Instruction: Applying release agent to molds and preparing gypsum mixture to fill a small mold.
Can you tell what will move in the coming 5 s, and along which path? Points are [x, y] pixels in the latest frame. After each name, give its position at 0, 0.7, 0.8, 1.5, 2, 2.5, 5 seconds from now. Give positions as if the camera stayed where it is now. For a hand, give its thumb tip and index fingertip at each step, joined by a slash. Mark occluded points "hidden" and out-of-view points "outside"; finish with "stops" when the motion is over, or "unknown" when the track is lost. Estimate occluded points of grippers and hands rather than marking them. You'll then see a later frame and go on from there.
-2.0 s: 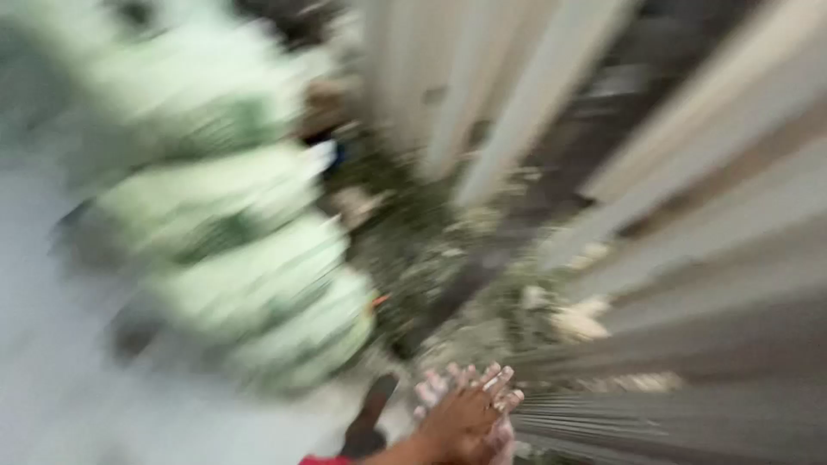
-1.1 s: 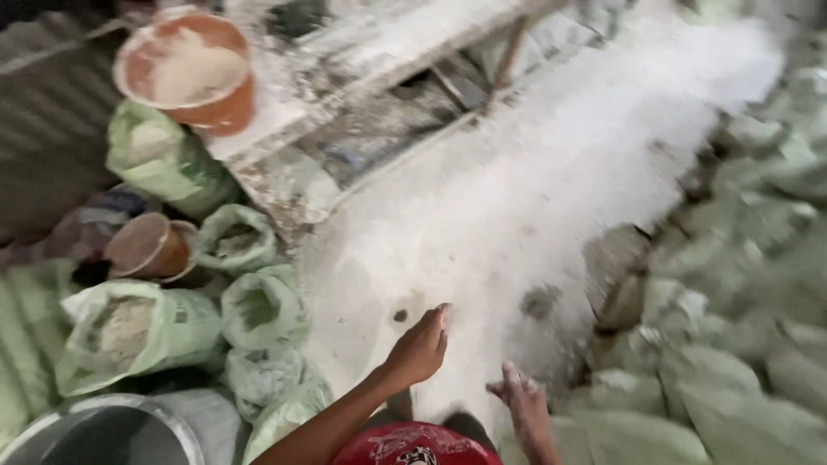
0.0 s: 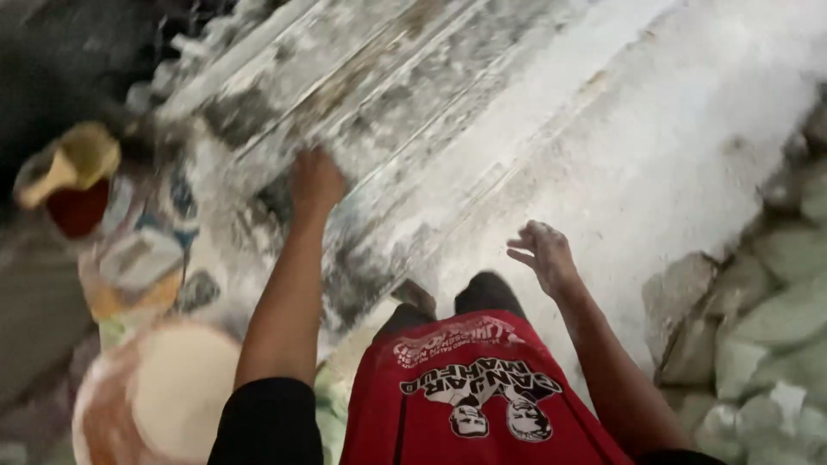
dark green long cornice mold: [433, 97] [488, 60] [496, 54] [505, 118] [508, 136] [524, 116] [570, 160]
olive green long cornice mold: [297, 62] [297, 62] [297, 62] [297, 62] [297, 62] [297, 62] [468, 4]
left hand: [335, 168]/[322, 155] [358, 206]/[342, 197] [365, 223]/[354, 211] [361, 290]/[353, 271] [402, 269]/[397, 261] [349, 269]/[328, 275] [323, 193]/[313, 189]
right hand: [530, 218]/[519, 219] [519, 86]/[518, 95] [528, 71]/[521, 80] [506, 136]/[506, 151] [535, 154]/[535, 146] [536, 154]/[542, 152] [505, 16]/[508, 30]

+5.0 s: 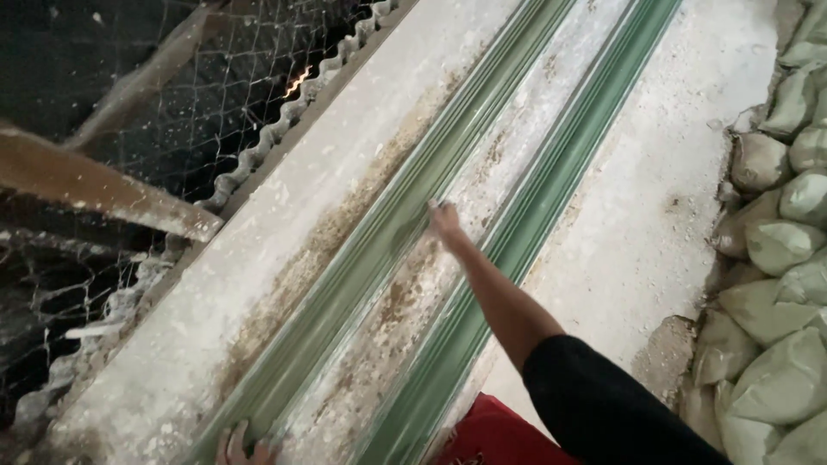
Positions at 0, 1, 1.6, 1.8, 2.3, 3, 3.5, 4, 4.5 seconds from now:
olive green long cornice mold: [388, 226] [326, 332] [245, 427] stops
left hand: [274, 433]/[261, 435] outside outside outside outside outside outside outside outside
right hand: [429, 204]/[435, 208] [445, 192]/[463, 206] [291, 428]/[290, 421] outside outside outside/[277, 464] [310, 462]/[305, 448] [364, 451]/[370, 453] outside/[442, 451]

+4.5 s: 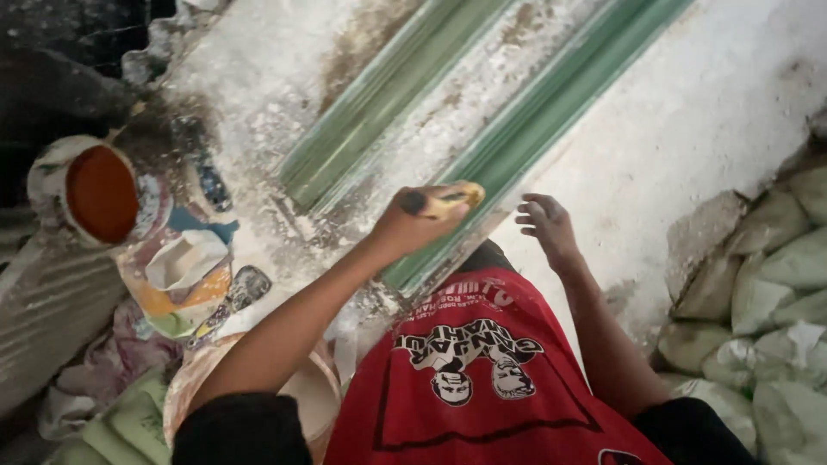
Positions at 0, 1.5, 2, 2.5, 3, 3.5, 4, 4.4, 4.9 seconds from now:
wide yellow paintbrush: [447, 201] [689, 7] outside outside outside outside outside outside outside
left hand: [459, 213]/[462, 190] [641, 45]/[621, 41] outside outside outside outside outside outside outside
right hand: [531, 203]/[527, 197] [699, 100]/[678, 102] outside outside outside outside outside outside outside

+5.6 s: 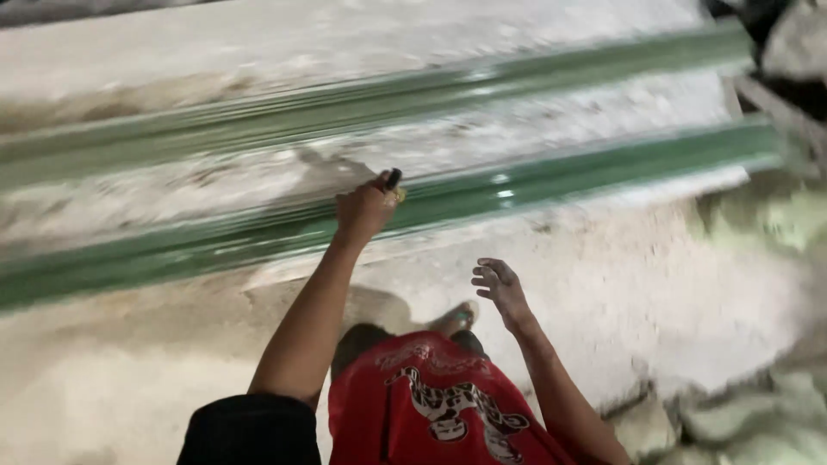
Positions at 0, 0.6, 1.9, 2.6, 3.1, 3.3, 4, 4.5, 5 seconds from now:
wide yellow paintbrush: [393, 187] [84, 249] outside outside [224, 225] [324, 207] [614, 153] [772, 130] [748, 132]
left hand: [392, 192]/[386, 182] [73, 256]/[82, 239] outside outside [242, 223]/[237, 216] [338, 211]/[333, 197] [623, 159]/[623, 144] [782, 127]/[778, 125] [744, 130]/[781, 118]
right hand: [482, 267]/[477, 261] [179, 278]/[189, 268] [10, 282]/[23, 262] [184, 347]/[192, 329] [352, 340]/[361, 328] [404, 332]/[407, 322] [622, 249]/[616, 246] [744, 206]/[733, 206] [746, 202]/[726, 204]

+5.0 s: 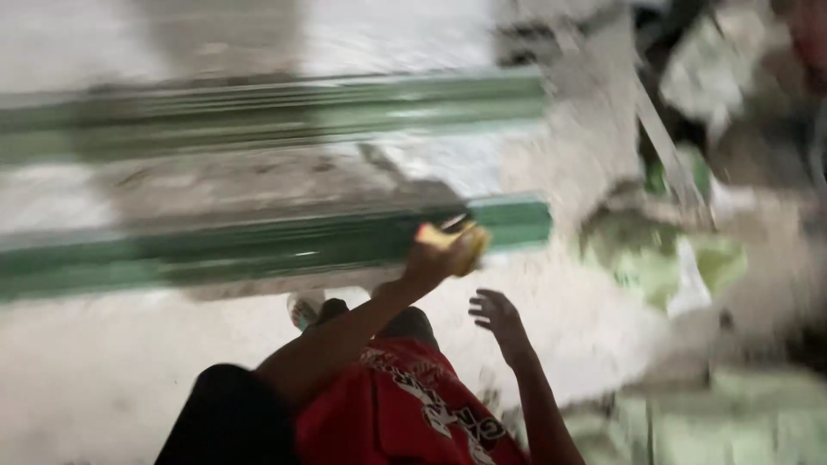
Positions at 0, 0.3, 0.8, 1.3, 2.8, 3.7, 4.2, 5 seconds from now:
wide yellow paintbrush: [452, 242] [180, 310] outside outside outside outside outside outside
left hand: [464, 231]/[475, 238] [183, 300]/[200, 293] outside outside outside outside outside outside
right hand: [483, 299]/[478, 291] [370, 299]/[366, 291] [45, 388]/[61, 379] outside outside outside outside outside

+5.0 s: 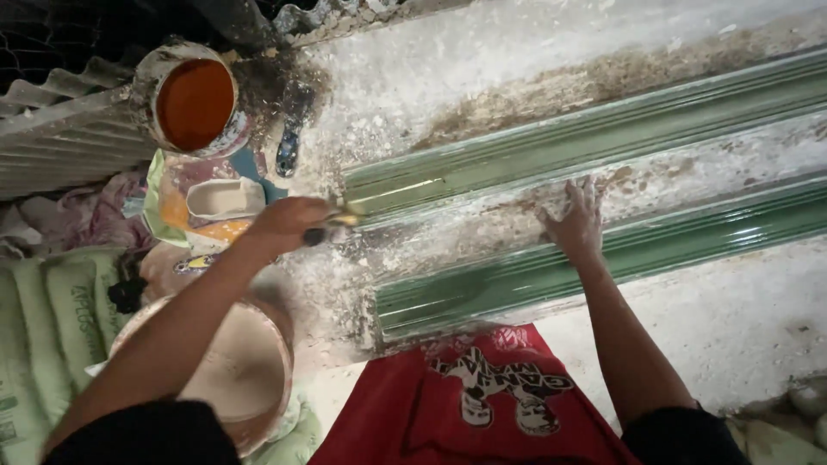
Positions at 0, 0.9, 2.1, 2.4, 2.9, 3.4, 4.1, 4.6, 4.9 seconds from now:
wide yellow paintbrush: [336, 222] [667, 123] outside outside outside outside outside outside outside
left hand: [330, 237]/[337, 212] [670, 143]/[658, 126] outside outside outside outside outside outside outside
right hand: [537, 212]/[569, 185] [584, 221]/[581, 215] outside outside outside outside outside outside outside

